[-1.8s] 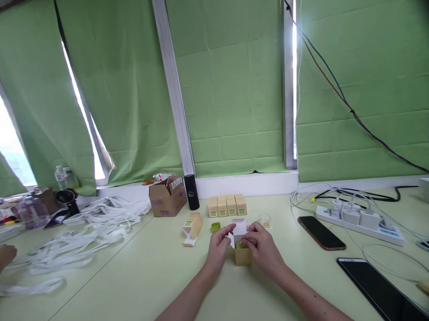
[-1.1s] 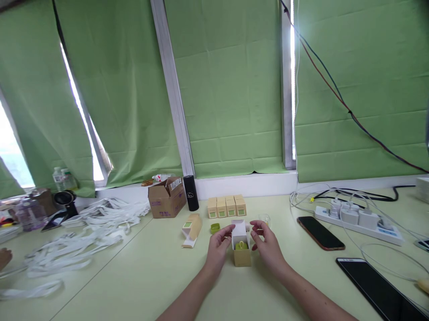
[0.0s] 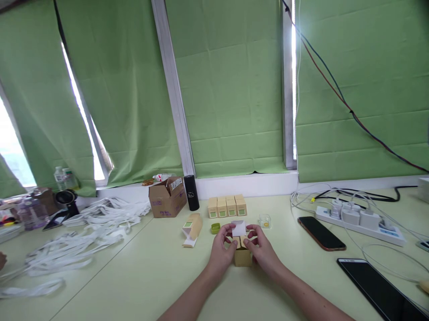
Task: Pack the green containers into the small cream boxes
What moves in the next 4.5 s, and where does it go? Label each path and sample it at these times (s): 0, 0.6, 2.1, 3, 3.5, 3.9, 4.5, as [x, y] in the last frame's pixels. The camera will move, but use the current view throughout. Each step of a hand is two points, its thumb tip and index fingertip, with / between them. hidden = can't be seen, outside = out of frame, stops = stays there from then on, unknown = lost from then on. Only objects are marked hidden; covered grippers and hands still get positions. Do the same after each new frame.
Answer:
left hand: [238, 241]/[235, 228] [238, 240]/[231, 228] [237, 247]/[239, 246] [234, 251]/[236, 253] [226, 241]/[234, 236] [224, 244]/[232, 239] [223, 243]/[229, 245]
right hand: [244, 239]/[246, 230] [244, 240]/[245, 232] [248, 245]/[245, 247] [252, 250]/[248, 254] [255, 255]/[249, 242] [255, 242]/[254, 236] [263, 244]/[260, 243]

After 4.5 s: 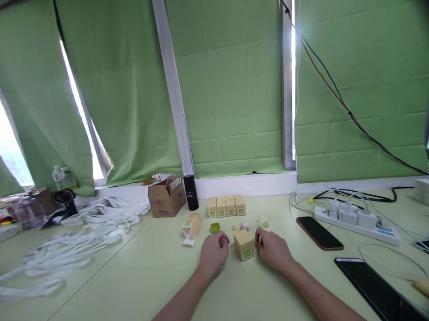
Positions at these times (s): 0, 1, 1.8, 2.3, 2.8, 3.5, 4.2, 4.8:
small cream box: [244, 245] [246, 244] [251, 206] hidden hidden [248, 201] stops
green square container cap: [214, 227] [214, 227] [214, 227] [214, 227] [214, 227] [214, 227] [219, 228] [238, 231]
left hand: [222, 242]/[228, 245] [225, 245]/[228, 248] [226, 245]/[230, 249] [227, 245]/[231, 249] [227, 245]/[231, 248] [218, 238]/[222, 236] [214, 236]/[216, 223] [237, 241]/[236, 229]
right hand: [262, 243]/[259, 242] [255, 246]/[243, 232] [252, 205]/[253, 201] unknown

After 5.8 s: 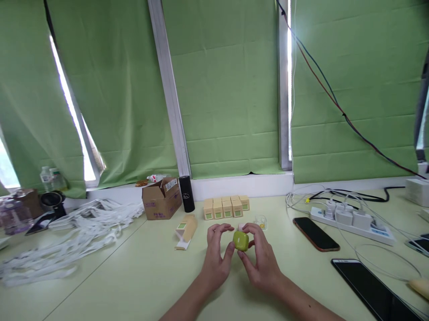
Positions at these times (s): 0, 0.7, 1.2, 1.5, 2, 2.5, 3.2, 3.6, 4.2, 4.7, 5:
green square container cap: [241, 240] [232, 233] [215, 226] [215, 227] [220, 229] [226, 233] [230, 236] [231, 237] [236, 243] stops
tiny gold piece: [229, 230] [229, 230] [229, 230] [229, 229] hidden hidden [240, 236] [241, 237] [238, 243] [237, 244] hidden
left hand: [231, 242]/[232, 229] [234, 241]/[234, 227] [209, 226]/[213, 222] [210, 227]/[214, 222] [214, 229]/[219, 223] [221, 233]/[227, 227] [225, 235]/[230, 228] [227, 236]/[232, 229] [233, 242]/[238, 233] [235, 244]/[240, 234] [236, 246]/[241, 236]
right hand: [242, 250]/[242, 234] [246, 240]/[241, 231] [238, 233]/[234, 232] [233, 232]/[230, 232] [245, 254]/[240, 255] [252, 237]/[248, 243] [246, 237]/[239, 233] [246, 238]/[239, 235] [245, 244]/[238, 244] [244, 243]/[239, 246] [243, 243]/[239, 249]

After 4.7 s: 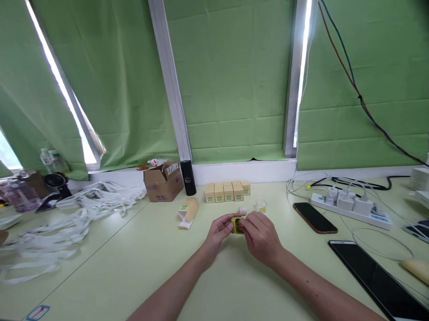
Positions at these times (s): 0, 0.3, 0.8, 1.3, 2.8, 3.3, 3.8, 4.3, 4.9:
left hand: [236, 225]/[241, 216] [236, 227]/[241, 218] [234, 223]/[238, 215] [235, 221]/[233, 213] [232, 220]/[231, 226] [229, 219]/[228, 224] [234, 231]/[236, 214] stops
right hand: [245, 224]/[240, 227] [244, 225]/[240, 229] [247, 228]/[238, 222] [244, 228]/[238, 214] [244, 227]/[237, 216] [244, 227]/[237, 215] [245, 226]/[237, 214] [244, 226]/[235, 222] [244, 226]/[234, 222]

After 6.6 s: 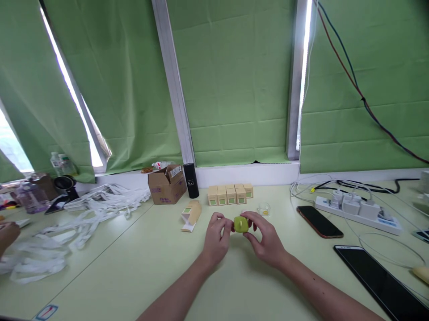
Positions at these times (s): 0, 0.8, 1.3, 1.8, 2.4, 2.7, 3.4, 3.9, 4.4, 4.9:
green square container cap: [241, 225] [242, 226] [231, 215] [230, 215] [229, 215] [229, 216] [232, 219] [234, 219] [236, 221] [236, 221]
small white cylinder: hidden [245, 213] [245, 213] [244, 213] [248, 214] [248, 215] [246, 219] [242, 220] stops
left hand: [230, 222]/[235, 231] [237, 232]/[242, 218] [231, 220]/[230, 209] [230, 219]/[228, 208] [228, 218]/[229, 210] [228, 219]/[230, 211] [231, 220]/[232, 213] [234, 221]/[233, 213] [237, 224]/[234, 215] [239, 225]/[234, 220]
right hand: [248, 231]/[242, 217] [251, 222]/[247, 213] [254, 220]/[246, 210] [248, 214]/[243, 213] [253, 212]/[249, 212] [251, 215]/[249, 211] [245, 220]/[246, 212] [243, 221]/[239, 211] stops

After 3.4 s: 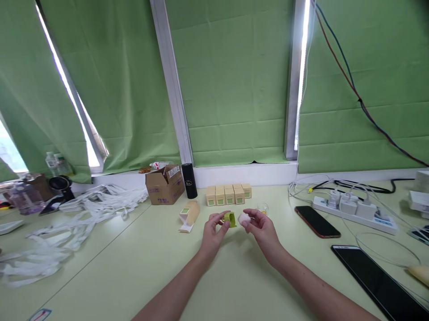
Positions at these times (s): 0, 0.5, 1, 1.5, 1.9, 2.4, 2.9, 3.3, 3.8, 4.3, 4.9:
small white cylinder: [244, 219] [240, 220] [241, 223] [240, 223] [240, 223] [239, 225] [238, 223] [236, 222] [239, 225] stops
left hand: [229, 221]/[230, 213] [232, 221]/[231, 213] [235, 225]/[232, 216] [237, 226]/[232, 220] [238, 226]/[234, 223] [238, 229]/[240, 215] [236, 225]/[235, 212] [235, 222]/[234, 210] [239, 223]/[241, 216] [241, 223]/[241, 217] [240, 225]/[236, 216]
right hand: [243, 221]/[244, 212] [241, 221]/[237, 212] [239, 223]/[236, 215] [239, 222]/[236, 214] [238, 222]/[235, 216] [238, 222]/[239, 221] [238, 225]/[238, 220] [237, 225]/[237, 217] [244, 229]/[235, 220] stops

